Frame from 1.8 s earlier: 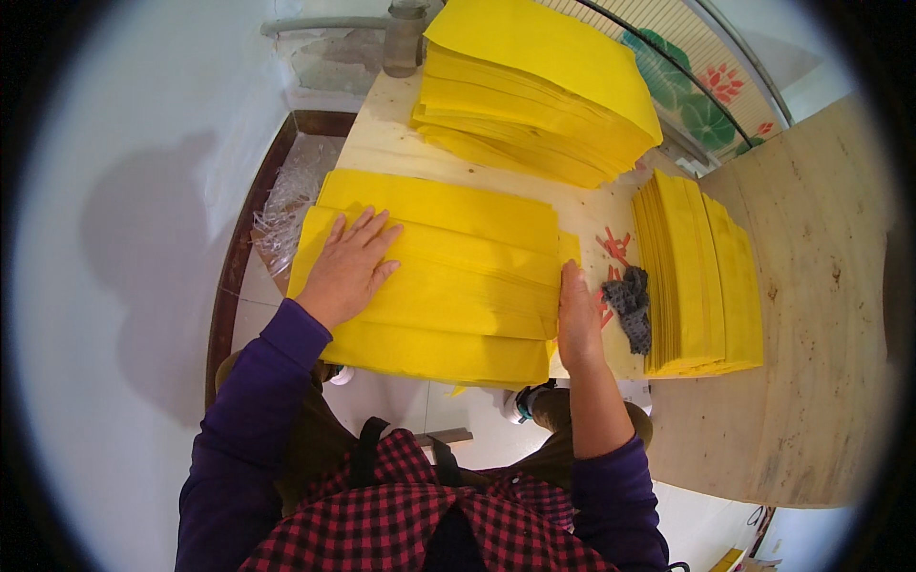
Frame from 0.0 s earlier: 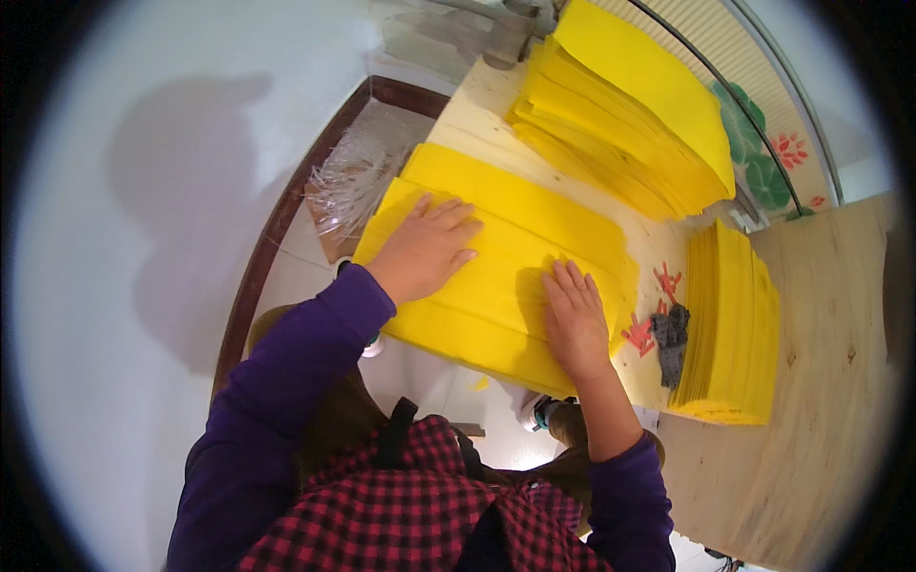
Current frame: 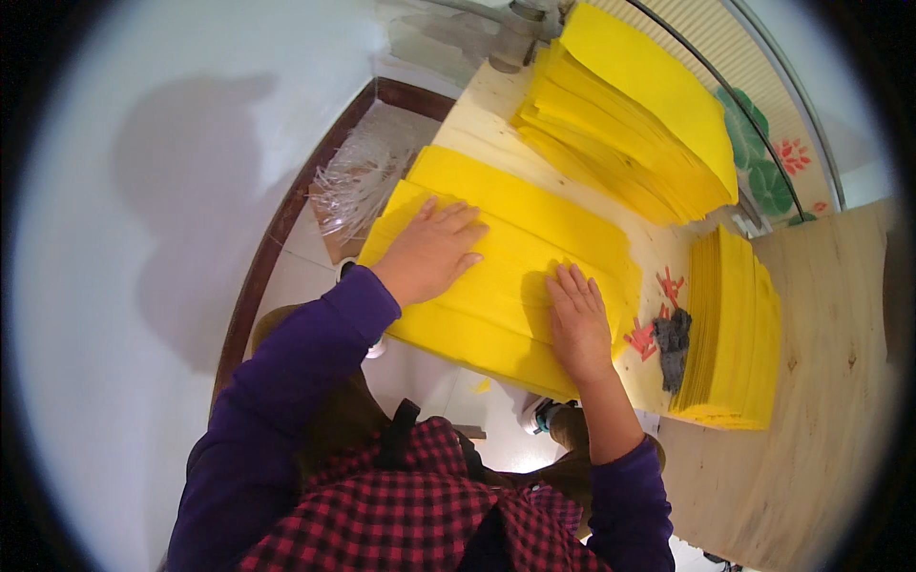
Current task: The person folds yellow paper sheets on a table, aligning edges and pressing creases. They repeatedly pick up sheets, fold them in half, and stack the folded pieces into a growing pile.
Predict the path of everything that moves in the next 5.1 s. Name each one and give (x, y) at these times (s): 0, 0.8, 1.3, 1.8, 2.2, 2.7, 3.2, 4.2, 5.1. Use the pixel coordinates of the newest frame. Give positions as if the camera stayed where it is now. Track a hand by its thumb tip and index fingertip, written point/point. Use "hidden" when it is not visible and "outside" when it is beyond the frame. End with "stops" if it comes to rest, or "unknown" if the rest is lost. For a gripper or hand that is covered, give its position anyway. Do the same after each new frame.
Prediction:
folded yellow paper sheets: (499, 272) (493, 262) (482, 268) (479, 266) stops
left hand: (472, 258)/(481, 228) (469, 262)/(480, 229) (331, 173)/(358, 170) (343, 164)/(383, 168) (369, 171)/(398, 171) (373, 168)/(403, 173) (390, 237)/(383, 227) (380, 226)/(377, 227) (385, 223)/(380, 222)
right hand: (558, 312)/(552, 281) (551, 305)/(549, 270) (524, 282)/(543, 240) (526, 280)/(546, 240) (526, 281)/(544, 241) (498, 287)/(518, 228) (497, 278)/(510, 228) (493, 263)/(498, 221) (501, 244)/(502, 237)

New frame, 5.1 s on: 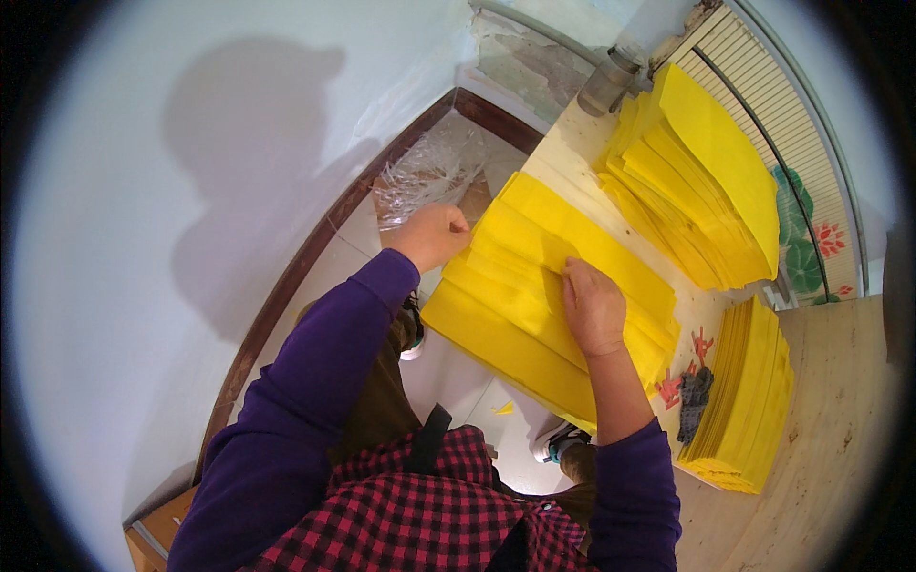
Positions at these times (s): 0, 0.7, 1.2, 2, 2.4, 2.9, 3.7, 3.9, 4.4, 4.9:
folded yellow paper sheets: (541, 292) (541, 290) (542, 288) (565, 299) (565, 294) (569, 300) (562, 302) (568, 302) (559, 302) (559, 295)
left hand: (463, 236)/(458, 234) (469, 246)/(495, 207) (481, 232)/(503, 226) (489, 219)/(502, 213) (480, 221)/(494, 217) (467, 223)/(486, 220) (452, 230)/(482, 224) (453, 229)/(482, 224) (450, 230)/(478, 227) (496, 226)/(510, 203)
right hand: (568, 279)/(570, 273) (564, 278)/(568, 266) (566, 276)/(571, 267) (485, 317)/(505, 276) (574, 327)/(591, 314) (603, 353)/(616, 337) (655, 385)/(663, 366) (651, 363)/(668, 341) (594, 330)/(624, 301) (591, 332)/(623, 301)

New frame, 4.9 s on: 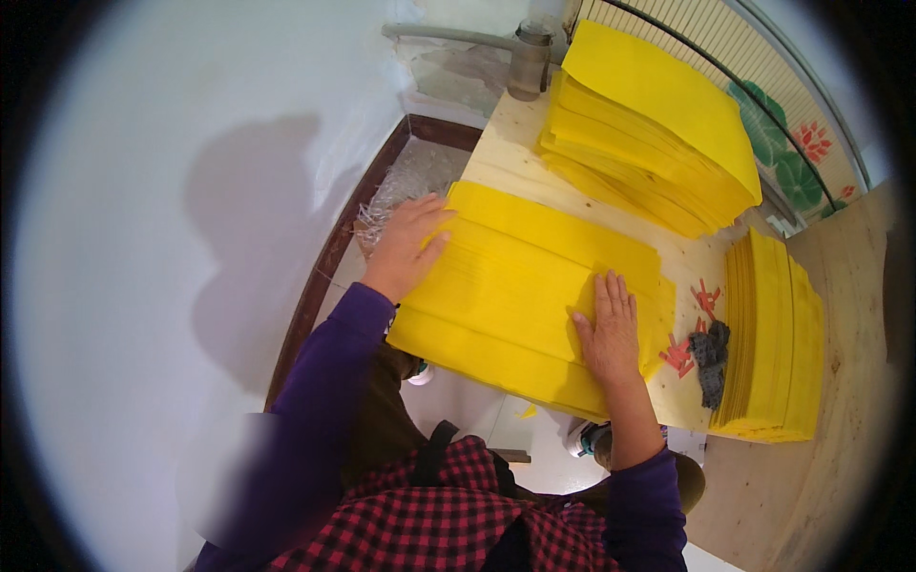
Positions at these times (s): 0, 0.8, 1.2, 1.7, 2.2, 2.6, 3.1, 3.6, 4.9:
left hand: (443, 240)/(451, 214) (479, 281)/(485, 246) (478, 282)/(486, 247) (542, 369)/(553, 331) (534, 294)/(526, 247) (524, 297)/(518, 250) (523, 298)/(517, 250) unknown
right hand: (576, 317)/(602, 276) (577, 319)/(603, 274) (557, 300)/(581, 258) (554, 302)/(578, 262) (553, 302)/(577, 263) (543, 301)/(568, 263) (558, 307)/(602, 277) (580, 316)/(625, 288) (675, 397)/(669, 399)

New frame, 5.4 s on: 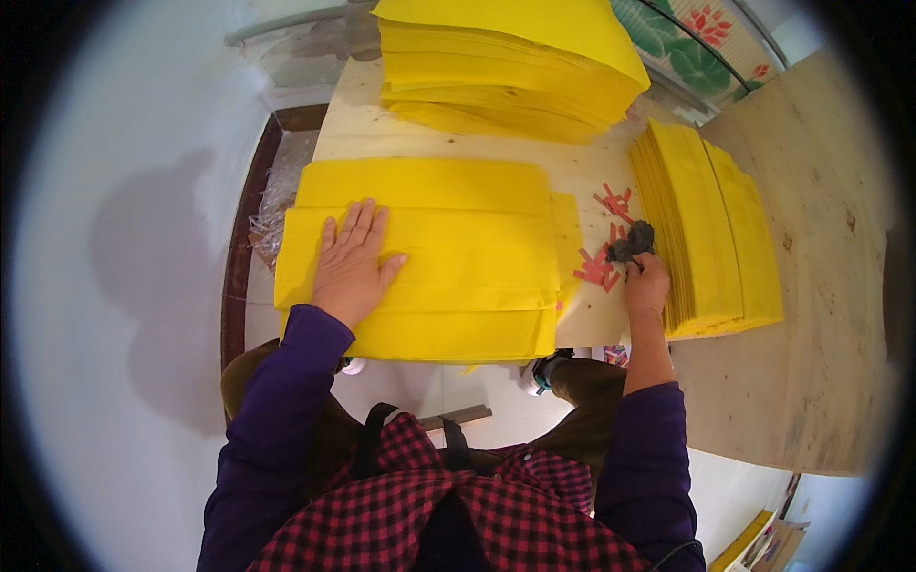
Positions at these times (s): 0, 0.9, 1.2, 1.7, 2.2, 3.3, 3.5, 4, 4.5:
folded yellow paper sheets: (421, 260) (420, 262) (413, 260) (420, 259) (419, 256) (404, 253) (400, 251) (370, 189) (492, 43)
right hand: (630, 264)/(635, 261) (500, 249)/(510, 213) (423, 260)/(455, 210) unknown

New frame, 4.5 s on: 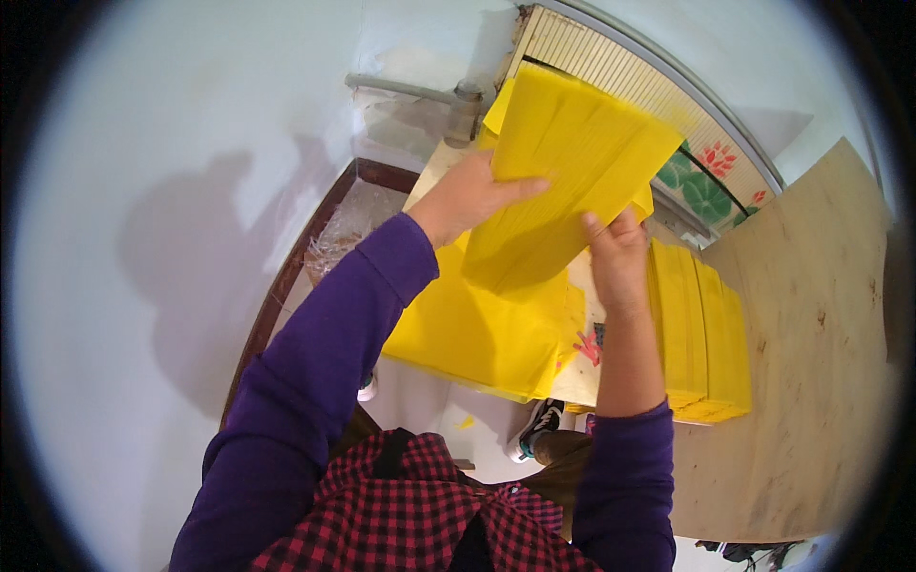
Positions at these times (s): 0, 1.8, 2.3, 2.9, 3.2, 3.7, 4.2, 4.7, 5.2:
folded yellow paper sheets: (558, 179) (463, 343) (463, 345) (461, 343) (507, 333) (671, 321) (664, 328) stops
left hand: (539, 188)/(543, 166) (438, 300)/(447, 298) (436, 301)/(445, 298) (430, 303)/(439, 296) (467, 292)/(479, 281) (673, 278)/(677, 278) (666, 285)/(665, 287) (663, 278)/(665, 272) (658, 278)/(651, 259)
right hand: (582, 214)/(583, 188) (514, 407)/(501, 410) (522, 413)/(507, 418) (512, 417)/(502, 418) (549, 428)/(541, 424) (687, 413)/(683, 408) (690, 393)/(696, 388) stops

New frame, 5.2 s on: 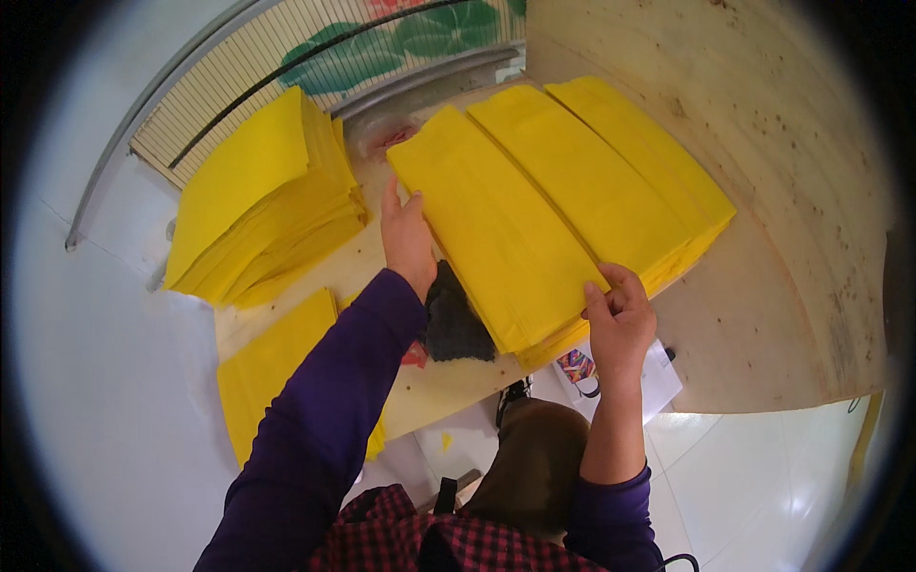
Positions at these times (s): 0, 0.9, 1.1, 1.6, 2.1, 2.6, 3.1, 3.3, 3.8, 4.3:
left hand: (416, 194)/(403, 176) (450, 264)/(448, 238) (460, 264)/(456, 233) stops
right hand: (591, 287)/(603, 272) (596, 283)/(599, 270) (596, 283)/(600, 269) (598, 284)/(601, 270) (600, 282)/(601, 271) (627, 298)/(619, 289) (514, 405)/(517, 402) (529, 390)/(528, 394) (532, 375)/(531, 388) (511, 400)/(520, 398)

